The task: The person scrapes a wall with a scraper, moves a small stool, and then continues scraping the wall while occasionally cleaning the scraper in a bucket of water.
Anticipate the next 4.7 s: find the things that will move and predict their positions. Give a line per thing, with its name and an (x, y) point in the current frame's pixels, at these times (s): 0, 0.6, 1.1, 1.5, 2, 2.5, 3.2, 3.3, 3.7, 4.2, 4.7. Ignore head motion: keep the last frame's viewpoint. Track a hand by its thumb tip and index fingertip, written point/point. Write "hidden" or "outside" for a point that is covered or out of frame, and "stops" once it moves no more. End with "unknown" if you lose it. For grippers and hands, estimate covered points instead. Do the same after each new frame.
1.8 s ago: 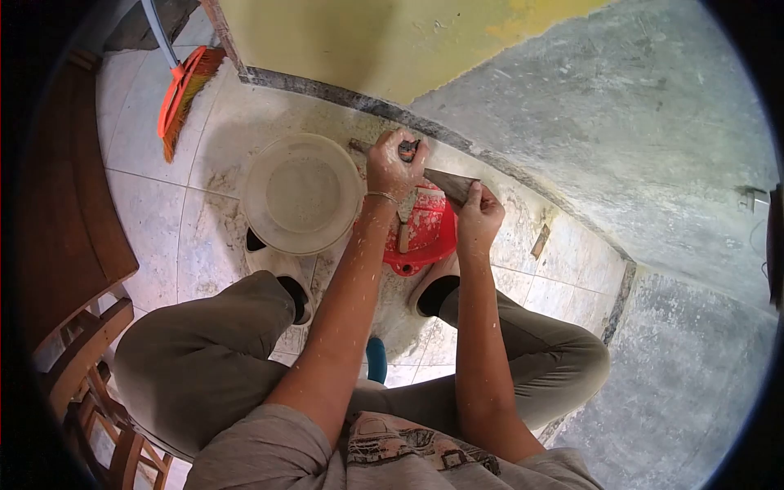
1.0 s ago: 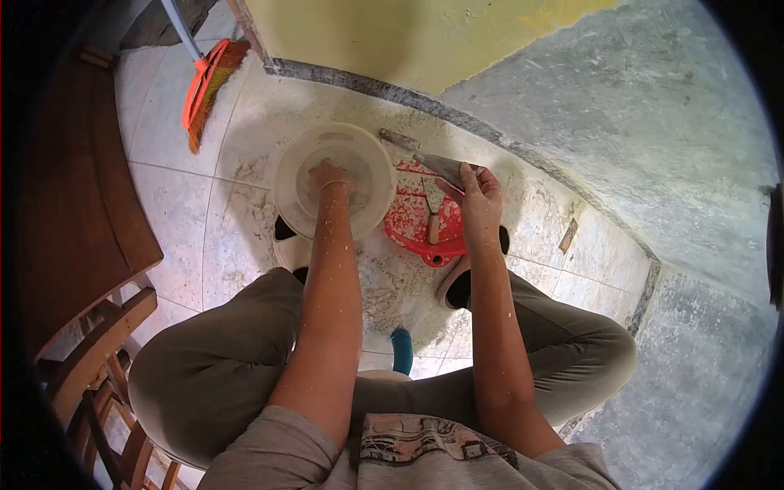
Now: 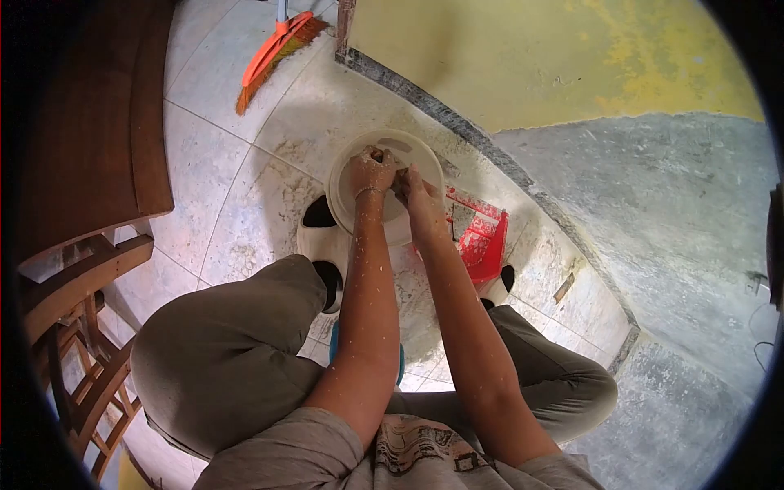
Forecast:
small dark scouring sponge: (379, 157) (386, 153) (388, 177) (399, 156) (377, 164) (375, 164) (392, 154) stops
left hand: (387, 151)/(377, 154) (399, 151)/(392, 158) (402, 150)/(403, 160) (411, 152)/(402, 154) (388, 156)/(382, 157) (385, 160)/(375, 160) (407, 148)/(395, 148) stops
right hand: (413, 168)/(397, 177) (416, 170)/(405, 182) (431, 164)/(407, 168) (414, 154)/(399, 150) (407, 168)/(394, 164) (406, 172)/(394, 173) (414, 169)/(406, 166) (415, 175)/(406, 170) (414, 173)/(405, 166) (410, 176)/(402, 170) (431, 181)/(415, 186)

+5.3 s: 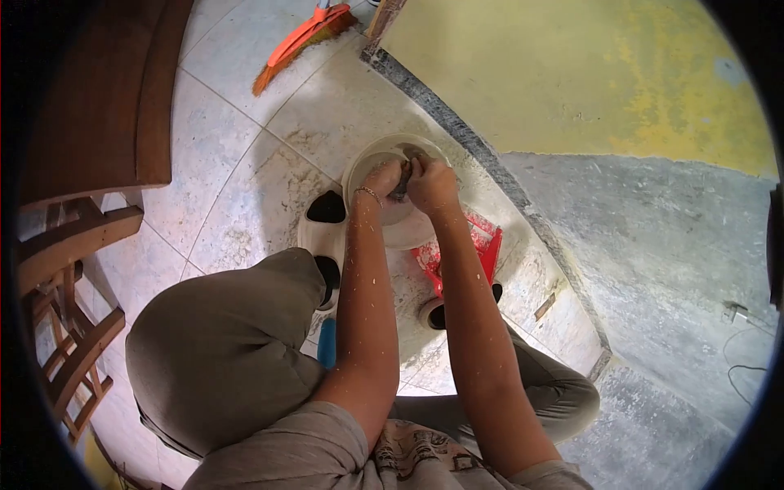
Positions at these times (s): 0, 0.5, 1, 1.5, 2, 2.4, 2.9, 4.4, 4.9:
folded dark sandpaper sheet: (414, 156) (423, 176) (415, 172) (538, 255) (557, 250) (587, 233) (595, 240) (582, 226) (576, 238)
small dark scouring sponge: (401, 181) (409, 191) (405, 188) (371, 176) (382, 192) (390, 204) (385, 203) (396, 202) (396, 202)
left hand: (399, 163)/(410, 174) (408, 170)/(414, 178) (402, 167)/(409, 177) (403, 187)/(381, 173) (406, 178)/(396, 171) (400, 188)/(380, 177) (387, 172)/(382, 171) (579, 222)/(574, 223) (566, 232)/(559, 236)
right hand: (416, 159)/(414, 156) (427, 187)/(424, 178) (415, 176)/(412, 179) (548, 273)/(534, 249) (559, 262)/(554, 244) (595, 242)/(586, 256) (600, 249)/(586, 255) (584, 244)/(574, 237) (595, 251)/(585, 251)

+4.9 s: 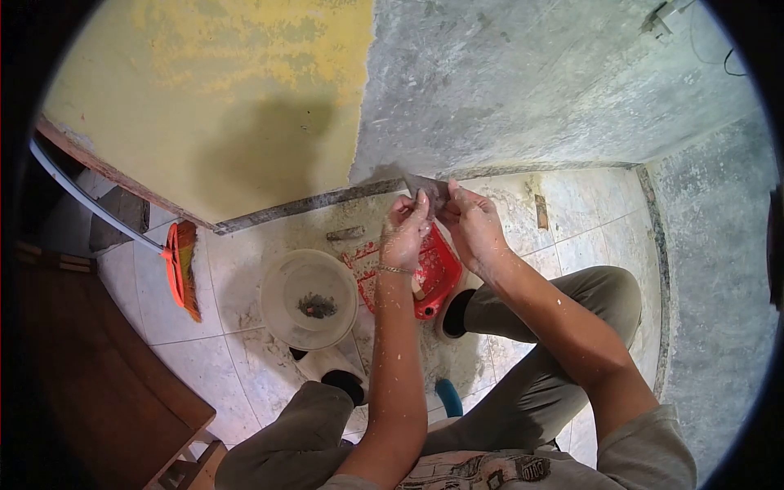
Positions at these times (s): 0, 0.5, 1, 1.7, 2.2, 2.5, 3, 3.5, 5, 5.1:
folded dark sandpaper sheet: (429, 191) (435, 197) (415, 187) (406, 121) (367, 186) (362, 176) (351, 179) (405, 160) (361, 187) (373, 180)
left hand: (422, 194)/(421, 204) (402, 208)/(399, 206) (370, 208)/(373, 208) (322, 212)/(318, 206) (354, 168)/(355, 152) (356, 180)/(364, 163) (351, 188)/(363, 169) (335, 213)/(343, 217) (335, 222)/(331, 218) (335, 222)/(330, 217)
right hand: (453, 181)/(442, 194) (431, 213)/(434, 201) (415, 243)/(418, 196) (441, 153)/(407, 130) (399, 219)/(371, 189) (400, 212)/(367, 187) (387, 206)/(354, 188) (438, 177)/(403, 170) (386, 182)/(363, 178) (388, 181)/(363, 177)

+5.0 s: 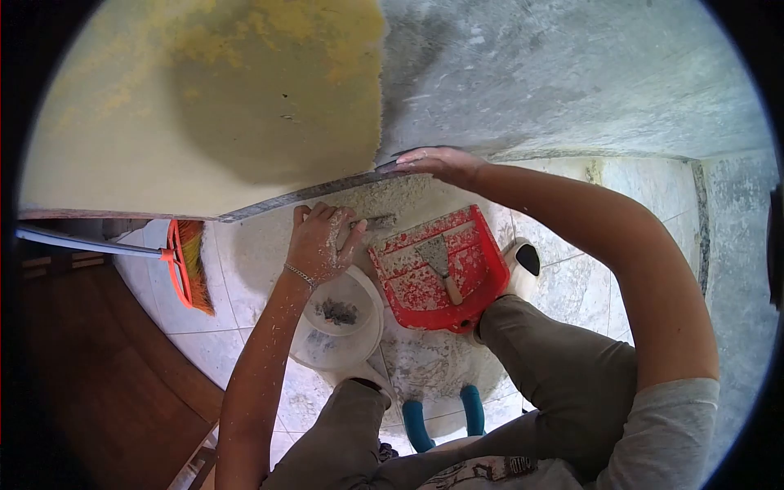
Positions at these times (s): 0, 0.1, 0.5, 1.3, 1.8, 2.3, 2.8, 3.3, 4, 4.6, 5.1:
folded dark sandpaper sheet: (394, 167) (409, 162) (533, 149) (462, 143) (439, 147) (454, 148) (455, 150) (507, 113) (423, 118) (517, 95) (554, 86)
right hand: (426, 160)/(397, 156) (429, 162)/(396, 160) (549, 151)/(521, 148) (485, 157)/(452, 153) (459, 171)/(425, 153) (479, 170)/(444, 160) (489, 156)/(462, 146) (520, 142)/(493, 136) (455, 161)/(421, 135) (495, 145)/(474, 112) (541, 134)/(523, 108)

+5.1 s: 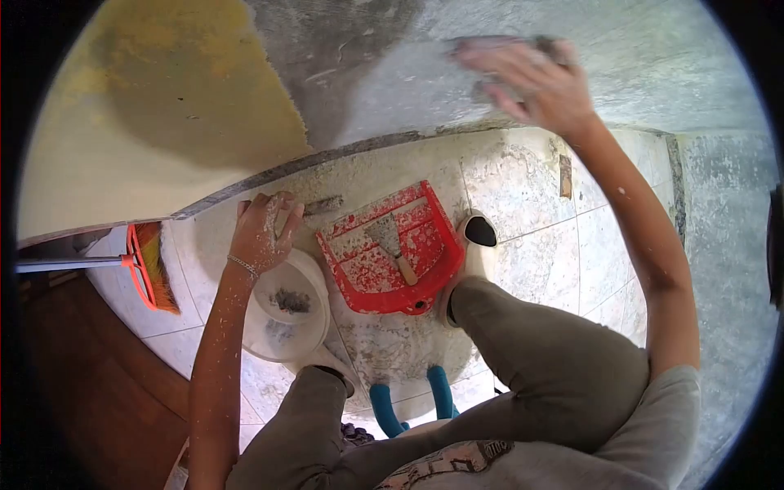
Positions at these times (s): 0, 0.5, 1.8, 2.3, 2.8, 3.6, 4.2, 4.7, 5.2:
folded dark sandpaper sheet: (492, 47) (345, 86) (533, 171) (462, 133) (460, 129) (456, 124) (465, 119) stops
right hand: (482, 101)/(455, 73) (403, 115)/(365, 83) (545, 151)/(525, 157) (491, 126)/(466, 111) unknown

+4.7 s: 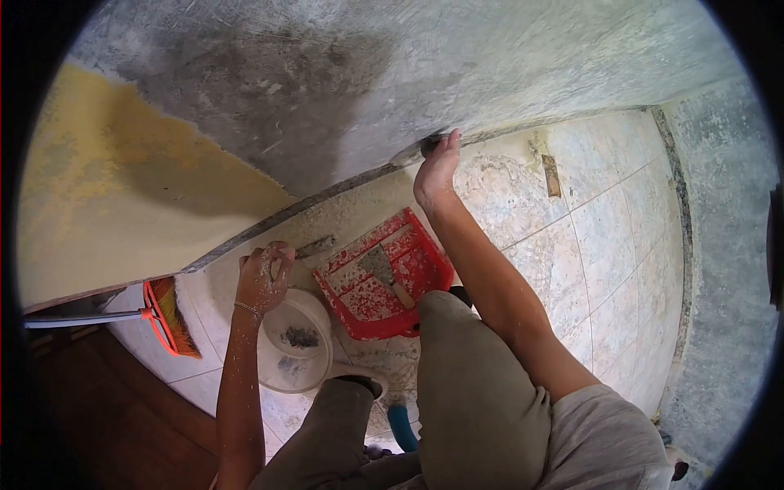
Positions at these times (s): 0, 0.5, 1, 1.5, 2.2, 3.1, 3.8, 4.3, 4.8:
folded dark sandpaper sheet: (431, 145) (430, 142) (437, 143) (425, 151) (432, 149) (425, 141) (444, 137) (458, 132) (439, 136)
right hand: (460, 131)/(439, 119) (454, 131)/(433, 121) (447, 135)/(443, 129) (427, 149)/(427, 144) (432, 143)/(430, 139) (440, 135)/(440, 134) (470, 127)/(434, 125) (475, 118)/(443, 114) (447, 129)/(457, 127)

